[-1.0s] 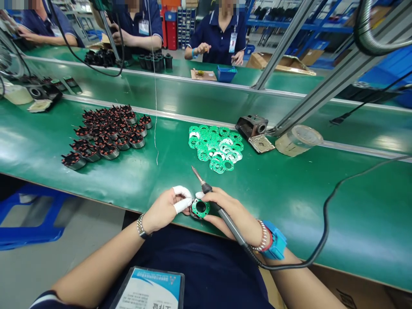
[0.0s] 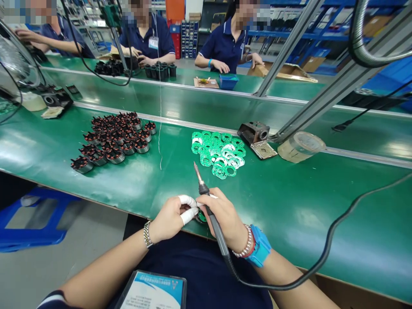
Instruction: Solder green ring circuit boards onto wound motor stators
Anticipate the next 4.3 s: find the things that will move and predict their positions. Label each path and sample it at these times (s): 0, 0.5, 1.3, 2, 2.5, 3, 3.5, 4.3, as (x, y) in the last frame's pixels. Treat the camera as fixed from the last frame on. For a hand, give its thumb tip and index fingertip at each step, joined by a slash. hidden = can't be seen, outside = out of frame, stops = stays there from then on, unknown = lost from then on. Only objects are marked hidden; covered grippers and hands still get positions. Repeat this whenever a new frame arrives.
soldering iron: (212, 216) (248, 232) (256, 234) (226, 220) (214, 219) (221, 220) (253, 244) (248, 238)
left hand: (200, 210)/(199, 212) (198, 204)/(194, 207) (197, 205)/(194, 206) (199, 225)/(201, 224) (202, 215)/(196, 215) (197, 208)/(193, 212) (196, 206)/(194, 209) (197, 205)/(194, 208)
right hand: (202, 205)/(194, 203) (227, 219)/(220, 207) (233, 223)/(223, 215) (207, 219)/(206, 203) (201, 208)/(193, 205) (206, 210)/(201, 206) (233, 228)/(223, 222) (231, 224)/(223, 214)

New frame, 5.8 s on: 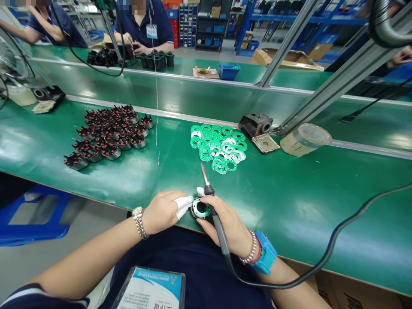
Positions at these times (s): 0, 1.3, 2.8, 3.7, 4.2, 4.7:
soldering iron: (216, 218) (233, 214) (229, 217) (222, 207) (227, 176) (228, 175)
wound stator with green ring board: (201, 209) (202, 203) (206, 209) (194, 192) (177, 133) (177, 133)
thin silver solder wire: (157, 111) (157, 111) (157, 111) (157, 111) (156, 91) (94, 9)
left hand: (189, 204)/(194, 203) (195, 220)/(198, 197) (188, 211)/(198, 208) (194, 196)/(195, 174) (162, 110)/(156, 98) (98, 56)/(95, 57)
right hand: (203, 216)/(199, 201) (210, 212)/(215, 192) (210, 217)/(211, 198) (207, 200)/(208, 183) (221, 171)/(216, 161) (221, 170)/(217, 160)

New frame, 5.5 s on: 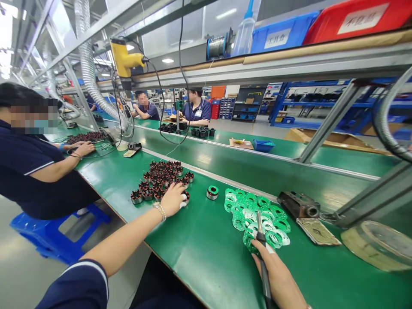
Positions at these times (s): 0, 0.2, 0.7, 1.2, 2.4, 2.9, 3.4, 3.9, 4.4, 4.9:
soldering iron: (263, 264) (262, 271) (273, 298) outside outside outside outside outside outside outside
copper-wound motor stator: (183, 198) (205, 237) (218, 260) (217, 272) (225, 298) (225, 286) stops
green ring circuit board: (251, 241) (252, 247) (252, 269) (248, 298) (245, 304) (245, 298) stops
pair of green ring circuit boards: (249, 237) (249, 242) (247, 248) stops
thin silver solder wire: (180, 140) (179, 144) (178, 154) stops
left hand: (186, 204)/(187, 202) (204, 242)/(206, 231) (201, 270)/(207, 235) (216, 289)/(215, 258) outside/(232, 281) (226, 302)/(236, 275) stops
right hand: (255, 255)/(248, 239) (252, 259)/(245, 244) (259, 285)/(252, 265) (253, 305)/(245, 280) outside/(249, 298) outside outside outside outside outside/(267, 303)

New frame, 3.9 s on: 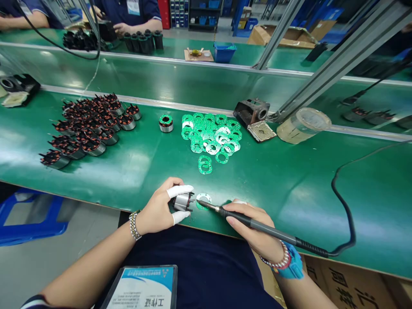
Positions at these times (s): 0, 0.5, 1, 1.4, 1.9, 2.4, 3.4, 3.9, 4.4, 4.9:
soldering iron: (250, 222) (254, 218) (246, 217) (251, 219) (241, 208) (216, 206) (209, 206) (211, 210) (210, 211) (234, 226)
copper-wound motor stator: (183, 202) (183, 201) (183, 201) (190, 204) (193, 203) (191, 202) (190, 201) (189, 207) (190, 211) (195, 210)
green ring circuit board: (203, 201) (203, 201) (203, 201) (219, 202) (218, 198) (197, 202) (195, 198) (194, 203) (194, 207) (197, 206)
left hand: (186, 211)/(193, 189) (187, 212)/(193, 190) (187, 212)/(191, 190) (197, 219)/(197, 192) (197, 215)/(195, 188) (194, 212)/(195, 193) (193, 208)/(193, 188) (177, 195)/(177, 194) (191, 198)/(192, 197) (191, 196)/(187, 199)
right hand: (228, 214)/(222, 210) (233, 208)/(228, 200) (225, 204)/(219, 199) (223, 203)/(229, 193) (215, 203)/(219, 185) (190, 211)/(197, 186) (189, 204)/(195, 188) (190, 213)/(192, 193) (195, 196)/(191, 191) (212, 209)/(208, 205)

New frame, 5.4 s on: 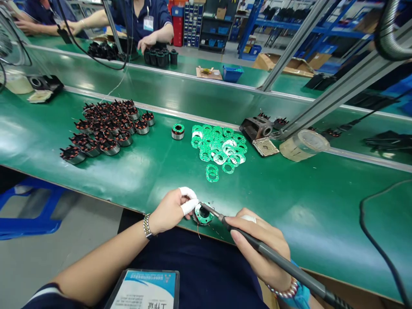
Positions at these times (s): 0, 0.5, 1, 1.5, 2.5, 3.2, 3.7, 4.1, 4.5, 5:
soldering iron: (259, 245) (258, 238) (231, 224) (229, 228) (255, 240) (229, 227) (228, 229) (220, 233) (246, 242) (256, 256)
copper-wound motor stator: (203, 215) (204, 214) (204, 215) (201, 215) (200, 216) (200, 216) (202, 216) (199, 222) (201, 219) (200, 219)
green ring circuit board: (204, 213) (204, 212) (204, 213) (201, 213) (201, 214) (201, 214) (203, 214) (200, 220) (202, 217) (201, 217)
left hand: (199, 202)/(195, 204) (199, 201)/(196, 204) (195, 211)/(198, 208) (198, 211)/(193, 213) (195, 207)/(190, 211) (196, 206)/(192, 211) (197, 222)/(195, 225) (197, 213)/(192, 216) (195, 212)/(190, 214) (194, 211)/(190, 213)
right hand: (236, 228)/(225, 223) (235, 222)/(227, 213) (212, 218)/(208, 204) (208, 216)/(207, 205) (232, 228)/(222, 223) (212, 222)/(205, 212) (208, 224)/(208, 207) (203, 217)/(196, 212) (225, 226)/(217, 215) (230, 236)/(218, 232)

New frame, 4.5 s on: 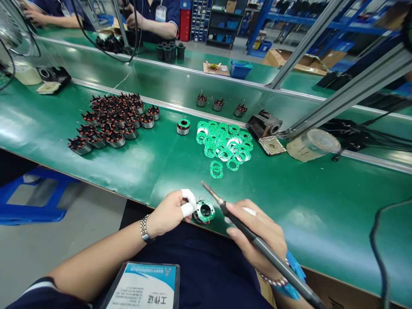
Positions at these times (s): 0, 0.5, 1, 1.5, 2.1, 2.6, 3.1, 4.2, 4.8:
soldering iron: (251, 236) (260, 250) (229, 224) (226, 223) (225, 225) (228, 217) (228, 216) (229, 217) (235, 218)
copper-wound motor stator: (204, 213) (204, 213) (204, 212) (204, 210) (203, 210) (205, 201) (204, 202) (206, 201) (208, 210)
green ring circuit board: (205, 211) (204, 211) (204, 210) (205, 208) (204, 208) (206, 200) (205, 200) (207, 198) (209, 208)
left hand: (198, 206)/(194, 208) (198, 205)/(193, 207) (197, 205)/(194, 207) (188, 207)/(194, 204) (192, 209)/(194, 209) (187, 208)/(196, 201) (191, 197)/(195, 196) (193, 213)/(200, 194) (192, 203)/(200, 202)
right hand: (229, 220)/(222, 209) (234, 230)/(223, 225) (208, 220)/(211, 204) (206, 218)/(208, 202) (205, 216)/(207, 203) (208, 211)/(211, 193) (209, 209)/(209, 194) (210, 209)/(213, 193) (214, 215)/(215, 199)

